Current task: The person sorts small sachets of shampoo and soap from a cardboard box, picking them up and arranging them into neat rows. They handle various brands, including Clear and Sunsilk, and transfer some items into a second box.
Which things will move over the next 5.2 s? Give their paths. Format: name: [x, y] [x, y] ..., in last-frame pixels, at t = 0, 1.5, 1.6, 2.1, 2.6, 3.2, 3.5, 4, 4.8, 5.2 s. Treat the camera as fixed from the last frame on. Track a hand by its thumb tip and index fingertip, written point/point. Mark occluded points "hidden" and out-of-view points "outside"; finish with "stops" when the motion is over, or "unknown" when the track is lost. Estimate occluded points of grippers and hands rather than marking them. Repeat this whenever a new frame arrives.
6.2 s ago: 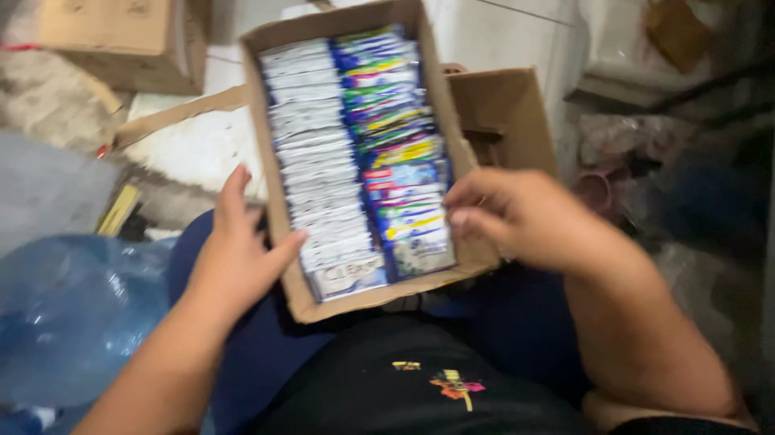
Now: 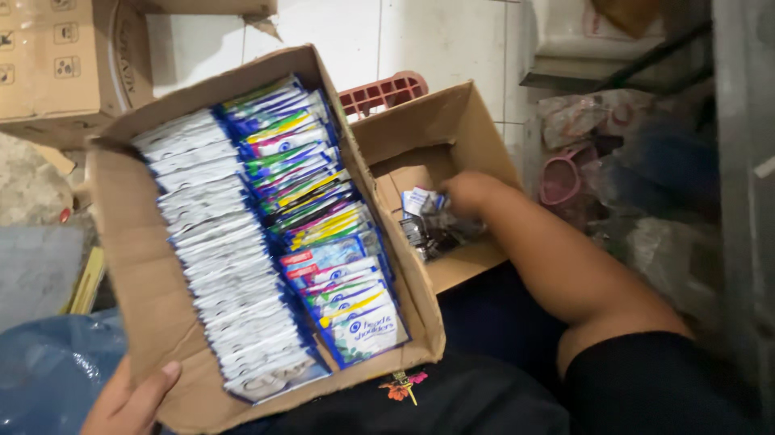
open cardboard box with rows of sachets: [266, 242] [280, 288] stops
bunch of assorted sachets: [430, 211] [493, 188] [463, 204] [296, 243] [287, 241] [288, 239] [275, 242] [292, 239] [278, 238] [210, 216]
white and blue Clear sachet: hidden hidden hidden hidden hidden hidden hidden [359, 306] [308, 274] [372, 266]
white and blue Clear sachet: hidden hidden hidden hidden hidden hidden hidden [334, 266] [329, 276] [274, 237]
left hand: [175, 366]/[180, 328] [192, 269]/[160, 225] [200, 274]/[170, 221] [289, 262]/[319, 231] [319, 264]/[330, 226] [341, 282]/[344, 237] [327, 263]/[328, 237] [299, 266]/[310, 241] [287, 264]/[297, 225] [228, 243]/[241, 219]
right hand: [454, 212]/[442, 195] [494, 194]/[478, 156] [465, 203]/[442, 176] [309, 256]/[316, 189] [292, 251]/[294, 186] [292, 248]/[293, 175] [285, 258]/[285, 188] [425, 163]/[339, 170] [361, 269]/[347, 229] [412, 238]/[407, 220]

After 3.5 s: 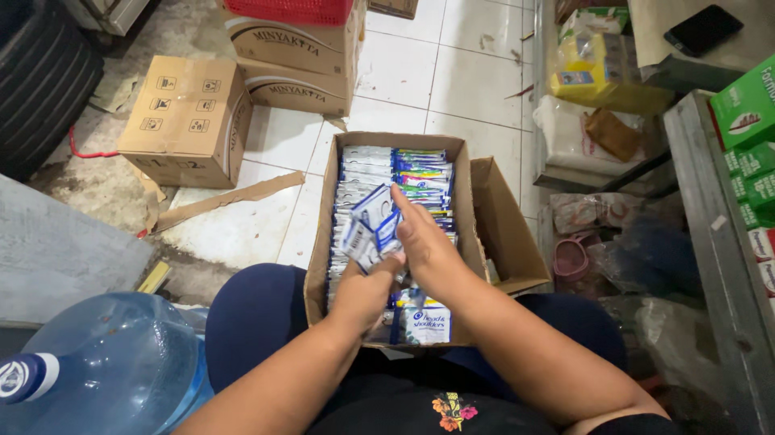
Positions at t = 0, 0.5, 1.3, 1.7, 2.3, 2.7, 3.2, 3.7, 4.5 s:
bunch of assorted sachets: [373, 228] [379, 233] [383, 221] [335, 199] [316, 199] [327, 206] [332, 213] [338, 214] [289, 201]
white and blue Clear sachet: hidden [463, 249] [433, 224] [477, 223] [366, 328] [358, 325] [369, 332] [369, 332] hidden
white and blue Clear sachet: hidden [404, 261] [412, 257] [373, 225] [358, 219] [367, 232] [392, 248] [386, 252] [367, 333]
white and blue Clear sachet: hidden hidden hidden hidden hidden hidden hidden [368, 229] [319, 213]
Head & Shoulders sachet: hidden hidden hidden hidden [331, 178] [344, 186] [353, 204] [367, 203] [308, 174]
white and blue Clear sachet: hidden hidden hidden [304, 171] [285, 172] [301, 176] [308, 184] [323, 185] [250, 184]
left hand: [399, 258]/[398, 243] [379, 254]/[389, 239] [387, 240]/[396, 217] [342, 221]/[352, 208] [325, 222]/[335, 206] [339, 230]/[351, 210] [343, 238]/[356, 216] [350, 232]/[361, 215] [296, 215]/[318, 195]
right hand: [405, 222]/[396, 190] [517, 171]/[444, 181] [446, 247]/[446, 215] [489, 228]/[488, 214] [388, 331]/[384, 314] [385, 324]/[385, 308] [424, 246]/[418, 225] [429, 247]/[421, 233] [383, 340]/[372, 318]

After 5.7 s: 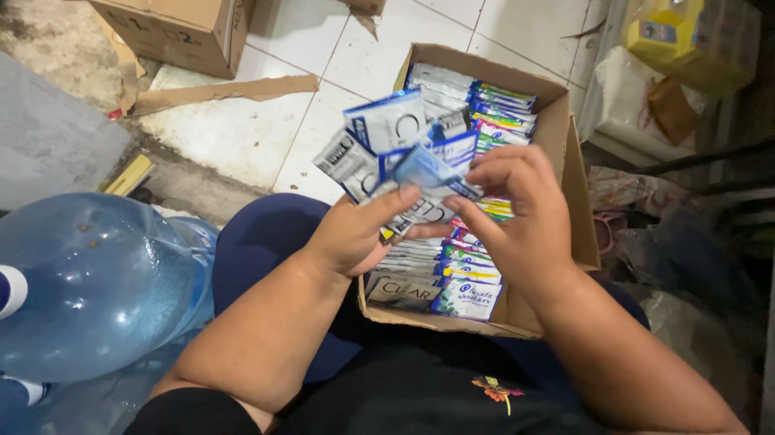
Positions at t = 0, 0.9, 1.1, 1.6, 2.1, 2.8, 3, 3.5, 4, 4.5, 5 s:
bunch of assorted sachets: [397, 160] [341, 130] [338, 129] [339, 128] [348, 135] [412, 163] [390, 155] [420, 182] [433, 206] [382, 148] [359, 133]
white and blue Clear sachet: [430, 187] [385, 281] [393, 283] [380, 291] [384, 286] [408, 288] [408, 288] [408, 288] [408, 288] [408, 288] hidden
Head & Shoulders sachet: [430, 155] [365, 137] [362, 135] [362, 134] [374, 141] [461, 208] [514, 202] [480, 287] stops
white and blue Clear sachet: hidden hidden hidden hidden hidden [418, 180] [415, 175] [442, 206] [458, 233] [486, 220] [393, 286]
white and blue Clear sachet: [390, 123] [314, 98] [306, 96] [306, 97] [323, 101] [416, 131] [386, 119] [427, 137] [448, 168] [384, 129] [364, 121]
black and silver Lifebuoy sachet: hidden hidden hidden hidden hidden hidden hidden hidden hidden [433, 150] [407, 120]
left hand: [410, 189]/[432, 165] [341, 143]/[374, 122] [339, 143]/[372, 121] [340, 143]/[373, 122] [351, 148]/[387, 131] [419, 185]/[446, 170] [398, 171]/[431, 159] [412, 188]/[454, 178] [442, 220]/[464, 203] [380, 161]/[411, 154] [356, 139]/[390, 123]
right hand: [454, 207]/[474, 182] [403, 300]/[380, 262] [406, 292]/[396, 262] [384, 297]/[383, 281] [402, 296]/[401, 264] [479, 207]/[495, 176] [537, 215]/[533, 199] [512, 282]/[506, 271] [494, 262]/[504, 206] [477, 244]/[493, 210] [404, 301]/[409, 282]

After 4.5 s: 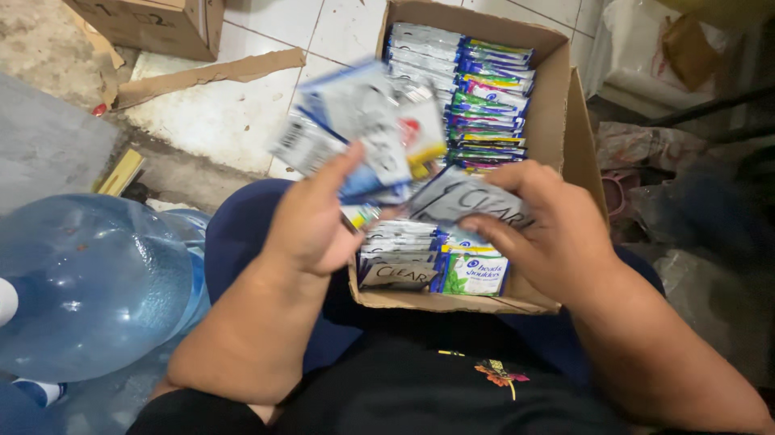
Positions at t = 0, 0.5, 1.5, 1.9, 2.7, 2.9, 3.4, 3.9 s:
bunch of assorted sachets: [357, 133] [328, 120] [355, 146] [293, 116] [325, 129] [338, 131] [389, 162] [391, 173]
white and blue Clear sachet: [472, 203] [387, 275] [392, 277] hidden hidden hidden hidden hidden
white and blue Clear sachet: [351, 115] [326, 108] [458, 142] [400, 270] [388, 280] [384, 277] [405, 276] [405, 276]
black and silver Lifebuoy sachet: [412, 130] [380, 100] [391, 149] [319, 103] [354, 122] [368, 127] [425, 166] [487, 177]
white and blue Clear sachet: hidden hidden [364, 107] [250, 76] [294, 89] [314, 92] [387, 118] [416, 142]
white and blue Clear sachet: hidden [277, 134] [320, 158] [244, 147] [281, 155] [291, 156] [339, 167] [365, 177]
left hand: [355, 148]/[389, 136] [324, 127]/[363, 105] [374, 161]/[411, 151] [294, 123]/[338, 101] [325, 134]/[366, 116] [340, 138]/[379, 123] [394, 171]/[431, 163] [414, 183]/[437, 163]
right hand: [465, 229]/[480, 191] [399, 289]/[403, 269] [463, 177]/[463, 142] [428, 271]/[421, 253] [394, 289]/[388, 265] [390, 283]/[387, 261] [490, 194]/[493, 173] [500, 200]/[508, 157]

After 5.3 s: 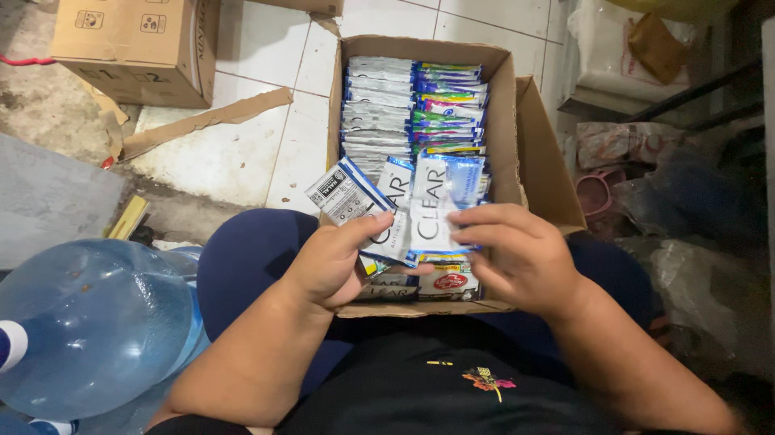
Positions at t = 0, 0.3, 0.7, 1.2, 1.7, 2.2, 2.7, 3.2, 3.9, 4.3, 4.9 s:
bunch of assorted sachets: [373, 211] [380, 234] [384, 230] [338, 174] [309, 162] [308, 160] [331, 179] [270, 167] [296, 169] [332, 191] [378, 234]
white and blue Clear sachet: [444, 202] [437, 243] [466, 227] [447, 190] [367, 284] [361, 275] [370, 284] [370, 284] hidden hidden hidden
white and blue Clear sachet: [391, 208] [398, 252] [420, 242] [370, 160] [335, 137] [334, 134] [368, 167] [389, 246] [362, 275] [365, 287] [365, 287]
white and blue Clear sachet: [345, 196] [365, 210] [356, 205] [271, 175] [239, 179] [239, 177] [271, 173] [211, 177] [235, 172] [289, 175] [410, 178]
left hand: [387, 217]/[411, 197] [401, 237]/[426, 232] [396, 226]/[435, 199] [318, 174]/[353, 130] [281, 165]/[303, 109] [281, 165]/[302, 108] [319, 175]/[354, 126] [256, 155]/[267, 94] [279, 156]/[295, 95] [340, 191]/[371, 142] [359, 204]/[404, 192]
right hand: [473, 255]/[461, 235] [447, 258]/[427, 209] [453, 237]/[473, 206] [456, 205]/[475, 183] [384, 294]/[373, 267] [378, 279]/[371, 251] [376, 242]/[387, 226] [407, 248]/[408, 225] [378, 275]/[378, 254] [400, 237]/[401, 224] [449, 205]/[451, 189]

